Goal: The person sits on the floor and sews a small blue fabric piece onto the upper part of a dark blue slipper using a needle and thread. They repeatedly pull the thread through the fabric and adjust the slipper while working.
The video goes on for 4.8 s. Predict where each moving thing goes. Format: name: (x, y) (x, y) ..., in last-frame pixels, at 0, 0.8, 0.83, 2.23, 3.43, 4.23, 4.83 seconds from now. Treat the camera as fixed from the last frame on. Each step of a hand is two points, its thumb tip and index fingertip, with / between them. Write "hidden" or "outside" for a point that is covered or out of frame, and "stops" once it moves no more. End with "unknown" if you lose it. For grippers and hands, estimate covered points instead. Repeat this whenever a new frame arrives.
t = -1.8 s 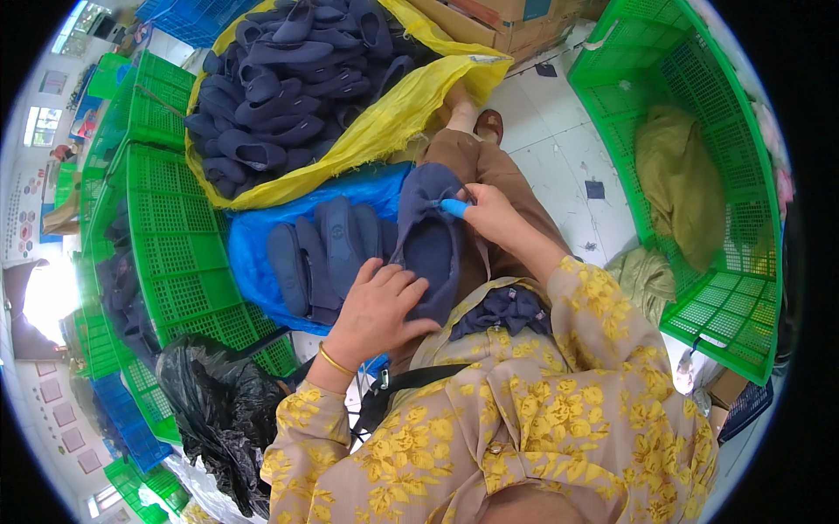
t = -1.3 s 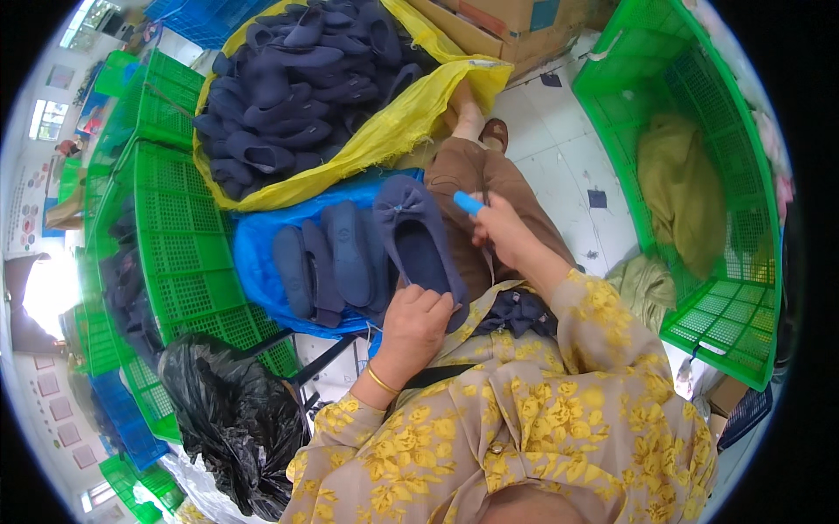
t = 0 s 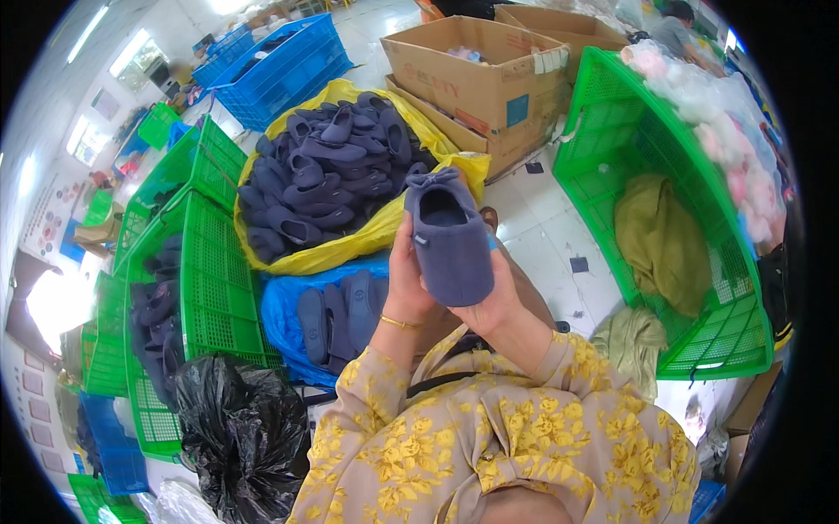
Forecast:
dark blue slipper with bow: (448, 238) (421, 247) (421, 247) (433, 275) (337, 300) hidden hidden
plain dark blue slipper: (361, 309) (361, 309) (361, 309) (361, 309) hidden (363, 306) (386, 268)
small black thread snips: hidden hidden hidden (487, 248) hidden hidden (565, 276)
left hand: (402, 214)/(443, 205) (365, 227)/(428, 206) (364, 226)/(428, 206) (388, 254)/(446, 248) (301, 288)/(310, 279) (386, 336)/(352, 324) (403, 307)/(398, 285)
right hand: (479, 226)/(446, 222) (469, 265)/(436, 267) (468, 267)/(437, 268) (460, 247)/(468, 244) (711, 287)/(708, 289) (631, 298)/(632, 295) (555, 288)/(549, 279)

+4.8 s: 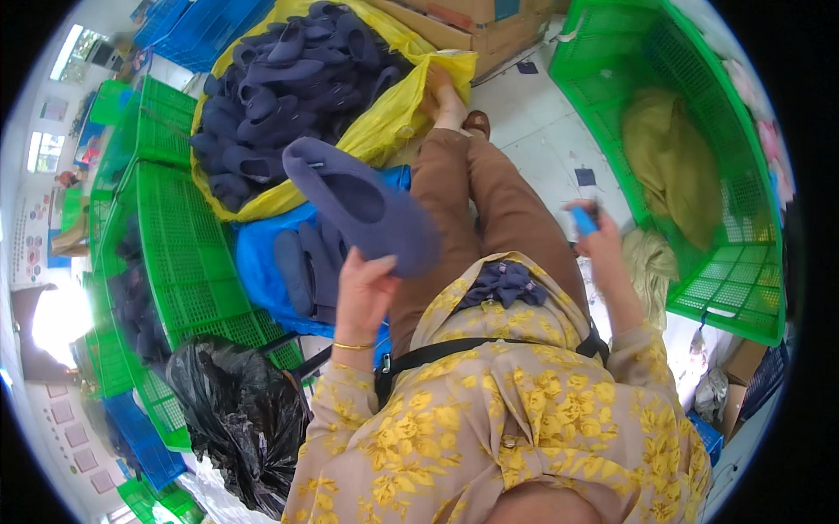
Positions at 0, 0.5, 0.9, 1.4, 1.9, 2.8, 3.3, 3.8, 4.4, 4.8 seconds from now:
plain dark blue slipper: (363, 207) (469, 195) (467, 219) stops
small dark blue fabric bow: hidden hidden hidden hidden (533, 252) (485, 275) (481, 298) (486, 305) (489, 312) (488, 316)
small black thread snips: (590, 207) (567, 198) (564, 206) (555, 287) (569, 258) (545, 266) (537, 312) (537, 316) (540, 324) (553, 321)
left hand: (390, 258)/(381, 228) (473, 269)/(474, 259) (509, 288)/(517, 262) (494, 295)/(493, 261) (499, 286)/(495, 257) (485, 286)/(487, 268) (476, 308)/(481, 291) (481, 314)/(488, 297) (483, 319)/(491, 303) (481, 321)/(490, 307)
right hand: (578, 221)/(569, 210) (546, 202)/(546, 204) (542, 220)/(547, 216) (539, 296)/(538, 280) (545, 262)/(535, 264) (524, 279)/(523, 253) (542, 310)/(516, 292) (539, 316)/(512, 298) (536, 321)/(509, 307) (553, 321)/(522, 304)

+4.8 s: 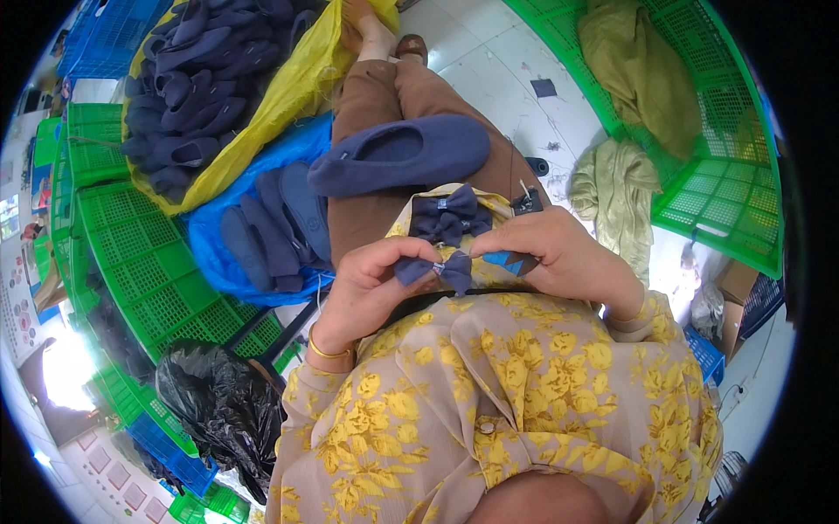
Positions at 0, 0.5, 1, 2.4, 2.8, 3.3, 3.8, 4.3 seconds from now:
small dark blue fabric bow: (437, 269) (437, 278) (435, 284) (438, 287) (439, 283) stops
small black thread snips: (519, 265) (510, 282) (505, 294) hidden (495, 286) stops
left hand: (430, 276)/(437, 258) (426, 281)/(436, 269) (420, 283)/(431, 276) (425, 282)/(436, 276) (431, 281)/(438, 270) (433, 286)/(436, 273) (435, 284)/(436, 272) (423, 274)/(426, 257)
right hand: (519, 263)/(475, 250) (507, 273)/(466, 263) (505, 275)/(468, 269) (507, 280)/(464, 279) (506, 276)/(454, 274) (499, 281)/(452, 276) (492, 281)/(453, 276) (481, 277)/(456, 271)

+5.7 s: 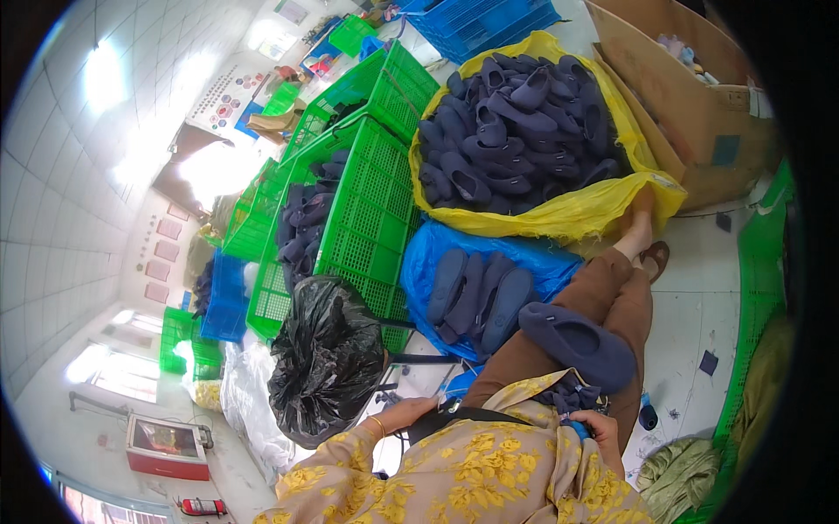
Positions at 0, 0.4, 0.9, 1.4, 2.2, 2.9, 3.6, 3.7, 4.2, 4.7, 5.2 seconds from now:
small dark blue fabric bow: hidden hidden hidden hidden hidden hidden (558, 397) (552, 401) (547, 411) (539, 422) (549, 418)
left hand: (435, 404)/(435, 408) (459, 407)/(465, 401) (456, 406)/(466, 397) (453, 411)/(470, 402) (473, 405)/(465, 408) (467, 399)/(456, 414) (550, 390)/(580, 367) (544, 395)/(573, 380) (539, 408)/(553, 401) (536, 421)/(546, 415) (542, 420)/(548, 413)
right hand: (562, 438)/(569, 420) (563, 437)/(570, 420) (565, 437)/(570, 420) (564, 439)/(571, 422) (565, 435)/(565, 421) (565, 432)/(564, 420) (570, 429)/(564, 402) (567, 435)/(559, 406) (557, 439)/(553, 412) (551, 445)/(549, 428) (571, 430)/(579, 414)

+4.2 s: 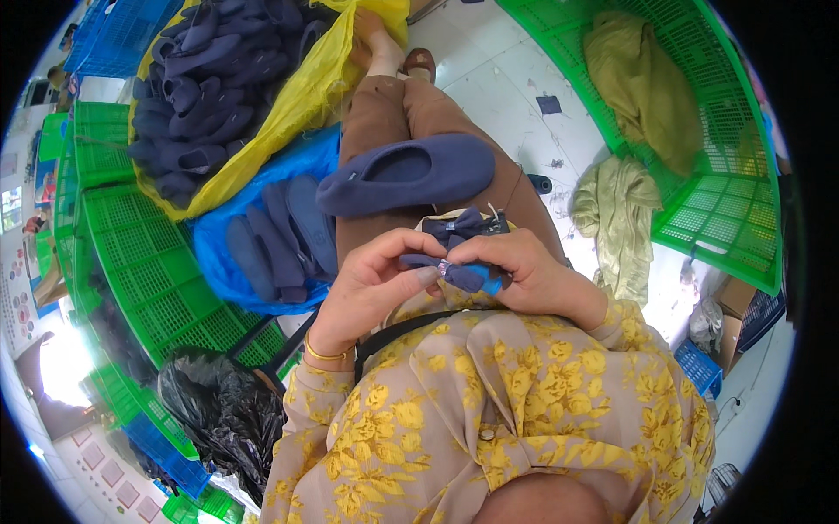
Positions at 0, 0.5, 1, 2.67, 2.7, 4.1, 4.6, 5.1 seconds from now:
small dark blue fabric bow: (443, 269) (449, 286) (454, 272) (442, 252) (439, 248) (435, 216) (466, 206) (482, 201)
small black thread snips: hidden hidden hidden (520, 202) (522, 208) (668, 141) (519, 189) (530, 185)
left hand: (430, 275)/(438, 253) (444, 290)/(447, 273) (449, 281)/(448, 268) (448, 256)/(440, 248) (445, 252)/(437, 245) (434, 218)/(436, 209) (337, 297)/(342, 296) (366, 337)/(382, 341)
right hand: (487, 281)/(451, 264) (488, 292)/(466, 281) (490, 259)/(480, 237) (489, 221)/(483, 207) (487, 224)/(481, 210) (651, 150)/(642, 128) (487, 208)/(479, 195) (505, 204)/(496, 193)

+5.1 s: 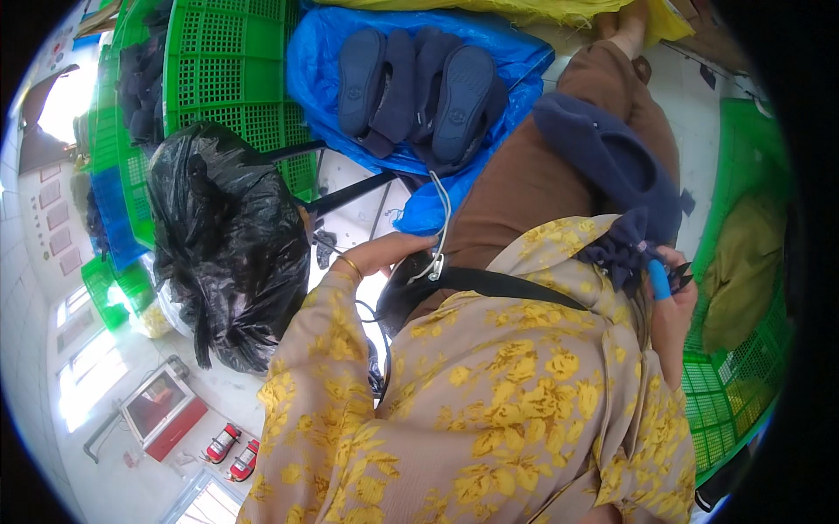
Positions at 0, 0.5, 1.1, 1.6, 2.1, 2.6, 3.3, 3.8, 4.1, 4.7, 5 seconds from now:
plain dark blue slipper: (608, 160) (608, 160) (608, 160) (608, 160) (598, 164) (610, 177) (610, 168) (605, 166) (605, 166) (619, 169) (622, 170)
small dark blue fabric bow: (640, 244) (634, 242) (632, 241) (655, 225) (648, 205) (635, 203) (640, 196) (633, 192) (634, 193) (635, 201) (634, 205)
small black thread snips: (679, 276) (674, 271) (670, 271) (682, 269) (669, 252) (666, 244) (662, 232) (650, 226) (650, 226) (665, 243) (659, 248)
left hand: (427, 244)/(434, 257) (393, 287)/(401, 289) (418, 264)/(423, 269) (433, 195)/(427, 189) (620, 195)/(619, 190) (634, 193)/(624, 195) (619, 183)/(623, 176) (620, 185)/(624, 185) (619, 184)/(623, 184) (635, 191)/(628, 194) (631, 187)/(625, 192)
right hand: (652, 266)/(654, 252) (647, 263)/(649, 248) (643, 261)/(646, 247) (661, 249)/(662, 239) (654, 232)/(652, 225) (639, 230)/(641, 226) (648, 216)/(642, 208) (636, 213)/(633, 204) (636, 214)/(634, 207) (639, 219)/(642, 215) (635, 231)/(636, 220)

